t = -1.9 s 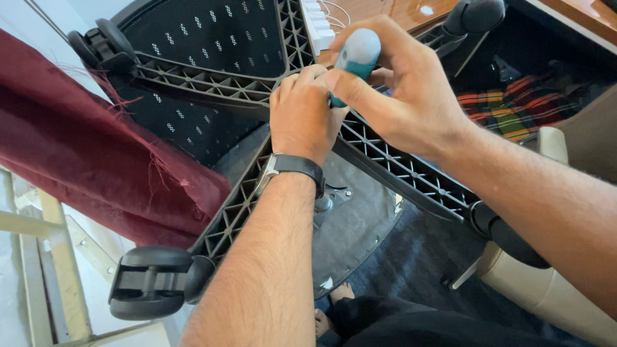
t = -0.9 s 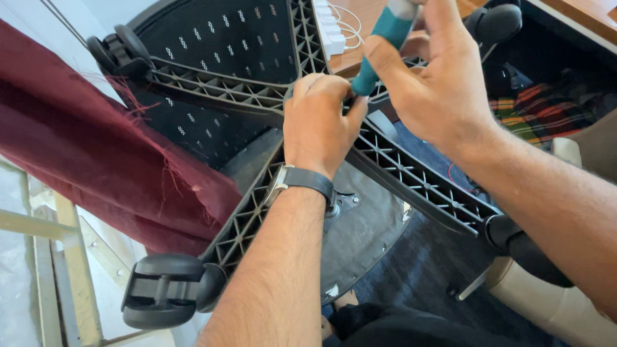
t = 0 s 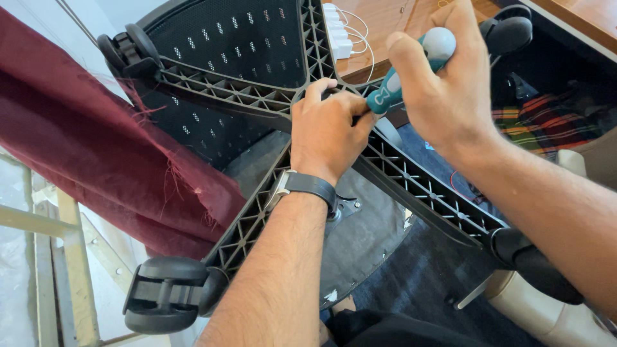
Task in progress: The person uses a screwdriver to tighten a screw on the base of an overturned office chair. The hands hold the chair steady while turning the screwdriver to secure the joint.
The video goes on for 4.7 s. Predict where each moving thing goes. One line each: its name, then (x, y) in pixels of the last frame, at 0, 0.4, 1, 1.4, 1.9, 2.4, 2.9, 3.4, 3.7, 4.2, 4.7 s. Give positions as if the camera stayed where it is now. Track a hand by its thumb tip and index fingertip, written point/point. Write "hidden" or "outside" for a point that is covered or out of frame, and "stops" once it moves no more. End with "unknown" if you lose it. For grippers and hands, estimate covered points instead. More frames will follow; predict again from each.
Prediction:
teal and grey screwdriver: (400, 79) (392, 67) (393, 71) (397, 70) (391, 70) (398, 71) (386, 71) (381, 68) (380, 70) (378, 86) (377, 82)
left hand: (374, 116)/(368, 113) (372, 112)/(371, 112) (368, 115)/(366, 114) (370, 117)/(362, 108) (372, 116)/(368, 109) (372, 114)/(367, 109) (371, 115)/(369, 110) (370, 117)/(368, 111) (375, 115)/(369, 105) stops
right hand: (393, 34)/(422, 45) (388, 46)/(385, 40) (375, 41)/(384, 37) (376, 49)/(409, 34) (367, 55)/(399, 35) (376, 52)/(398, 33) (373, 71)/(381, 55) (366, 79)/(379, 57) (356, 95)/(364, 53) (358, 98)/(361, 61) (360, 101)/(366, 50)

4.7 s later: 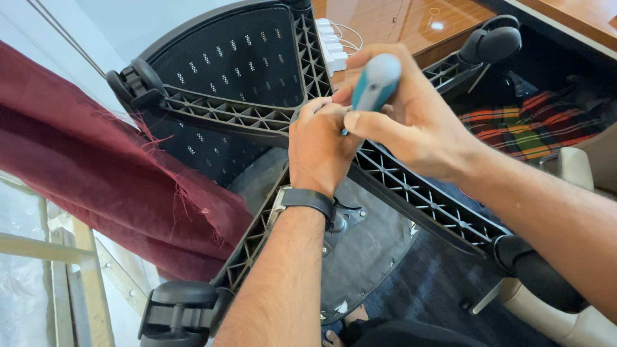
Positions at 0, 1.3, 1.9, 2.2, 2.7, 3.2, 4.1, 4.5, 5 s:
teal and grey screwdriver: (368, 96) (366, 87) (368, 90) (365, 91) (362, 94) (368, 82) (393, 65) (397, 62) (379, 61)
left hand: (363, 130)/(361, 114) (366, 117)/(354, 91) (371, 112)/(358, 99) (371, 113)/(358, 92) (374, 110)/(358, 91) (371, 118)/(353, 88) (371, 120)/(359, 100) (372, 119)/(360, 106) (378, 120)/(368, 116)
right hand: (354, 116)/(356, 67) (367, 103)/(365, 69) (351, 90)/(378, 61) (364, 96)/(370, 68) (354, 97)/(362, 72) (364, 95)/(373, 58) (375, 71)/(397, 43) (368, 66)/(408, 45) (355, 69)/(394, 41)

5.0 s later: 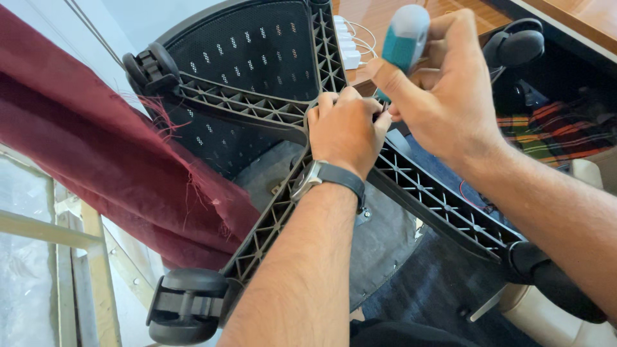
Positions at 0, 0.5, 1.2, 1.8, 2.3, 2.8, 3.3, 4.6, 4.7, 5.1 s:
teal and grey screwdriver: (398, 58) (397, 55) (393, 80) (388, 86) (397, 85) (428, 40) (386, 75) (384, 79) (383, 75) (385, 74)
left hand: (388, 120)/(378, 115) (383, 114)/(377, 106) (374, 126)/(368, 114) (378, 125)/(367, 108) (375, 126)/(368, 116) (382, 100)/(346, 82) (365, 107)/(360, 97) (363, 109)/(357, 106) stops
right hand: (374, 65)/(415, 39) (379, 76)/(400, 37) (369, 85)/(392, 59) (369, 94)/(386, 62) (372, 95)/(387, 64) (412, 47)/(436, 20) (379, 89)/(387, 57) (400, 69)/(402, 46) (395, 65)/(399, 47) (388, 70)/(403, 51)

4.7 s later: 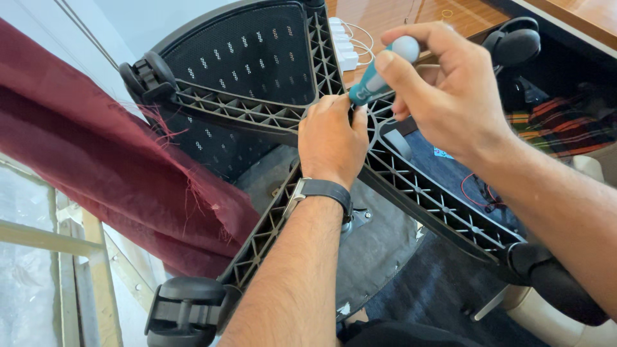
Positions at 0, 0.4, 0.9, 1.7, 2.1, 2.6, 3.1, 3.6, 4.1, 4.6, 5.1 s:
teal and grey screwdriver: (377, 75) (379, 74) (383, 76) (366, 73) (354, 80) (354, 79) (364, 80) stops
left hand: (361, 109)/(354, 105) (364, 109)/(354, 103) (363, 109)/(354, 99) (363, 107)/(330, 74) (354, 100)/(332, 73) (352, 101)/(338, 72) (379, 101)/(357, 74) (376, 102)/(358, 75) (375, 103)/(354, 74) (368, 106)/(354, 71) (366, 104)/(351, 74)
right hand: (388, 65)/(392, 47) (381, 70)/(397, 51) (372, 82)/(384, 58) (356, 89)/(364, 54) (337, 94)/(364, 62) (338, 95)/(356, 61) (356, 99)/(359, 50) (353, 97)/(376, 60) (357, 98)/(379, 63) (361, 96)/(377, 64) (353, 97)/(377, 61)

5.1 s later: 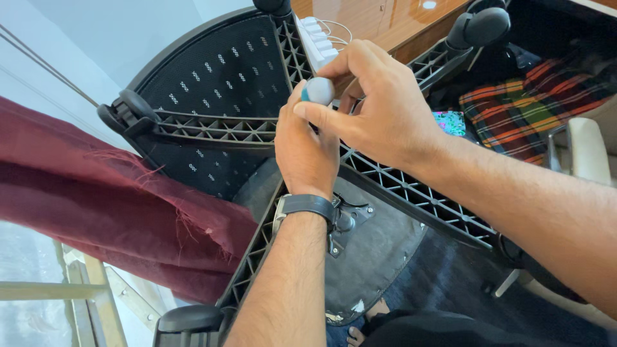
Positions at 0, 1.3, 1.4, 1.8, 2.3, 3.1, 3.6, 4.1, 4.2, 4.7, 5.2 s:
right hand: (304, 111)/(320, 70) (309, 107)/(323, 74) (307, 109)/(325, 73) (307, 111)/(328, 77) (307, 117)/(317, 78) (311, 114)/(321, 73) (315, 117)/(319, 80) (308, 113)/(321, 73) (310, 113)/(319, 72) (318, 116)/(322, 74) (308, 109)/(322, 72)

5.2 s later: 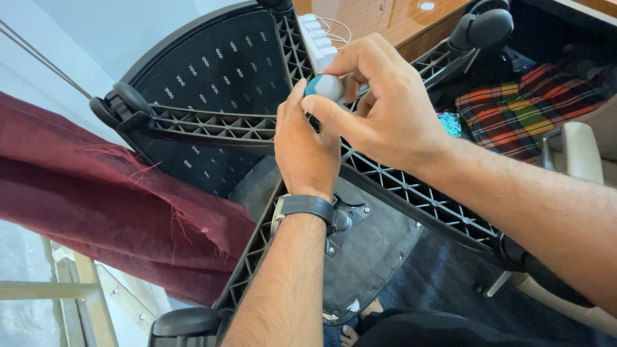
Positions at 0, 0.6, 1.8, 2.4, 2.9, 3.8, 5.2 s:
right hand: (314, 105)/(328, 68) (318, 114)/(323, 74) (316, 109)/(327, 68) (320, 120)/(322, 71) (316, 115)/(324, 69) (321, 115)/(321, 70) (314, 114)/(335, 70)

